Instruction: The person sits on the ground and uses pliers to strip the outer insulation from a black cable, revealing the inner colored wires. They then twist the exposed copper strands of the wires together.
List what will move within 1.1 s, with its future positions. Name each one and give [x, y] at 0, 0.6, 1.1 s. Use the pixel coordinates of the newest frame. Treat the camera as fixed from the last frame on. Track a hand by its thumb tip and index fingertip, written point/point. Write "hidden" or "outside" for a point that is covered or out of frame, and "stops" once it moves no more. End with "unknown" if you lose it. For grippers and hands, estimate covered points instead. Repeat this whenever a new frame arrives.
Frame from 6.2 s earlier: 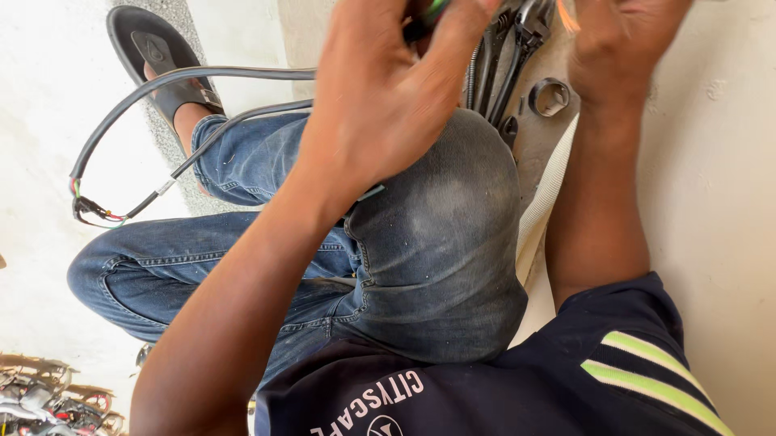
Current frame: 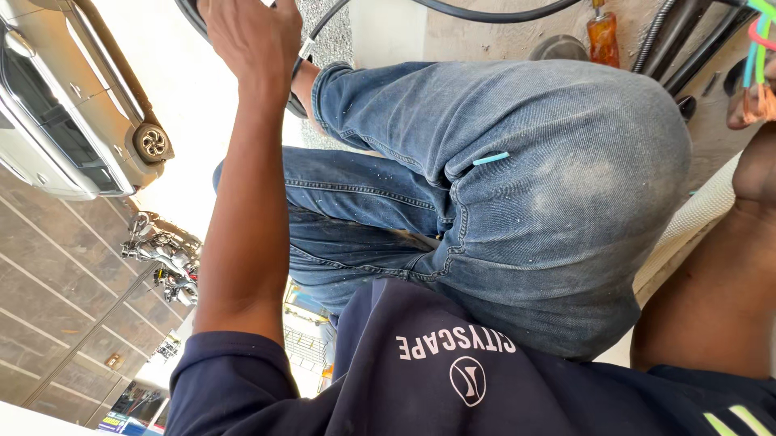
black cable with colored inner wires: [509, 17] [505, 18] [464, 16]
left hand: outside [289, 25]/[261, 38] [336, 55]/[274, 48]
right hand: [736, 53]/[714, 77] [758, 61]/[733, 81] outside

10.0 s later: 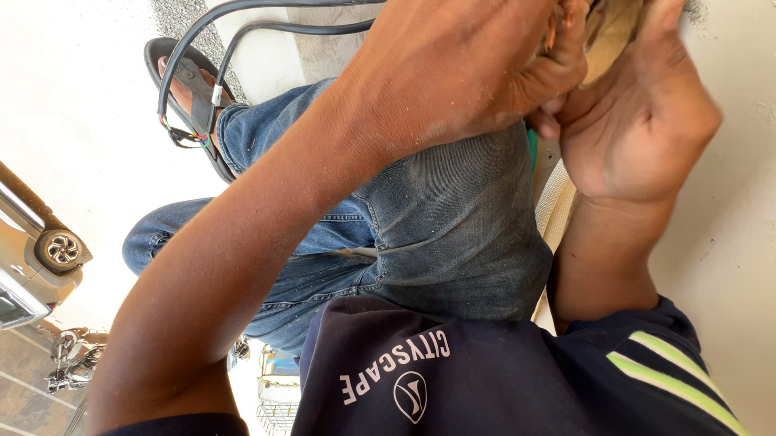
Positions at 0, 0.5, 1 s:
black cable with colored inner wires: [236, 6] [247, 13] outside
cream woven sleeve: [555, 194] [553, 193] [551, 231]
left hand: [549, 44]/[563, 4] [561, 23]/[543, 12] outside
right hand: [685, 23]/[610, 35] [556, 95]/[600, 94] outside

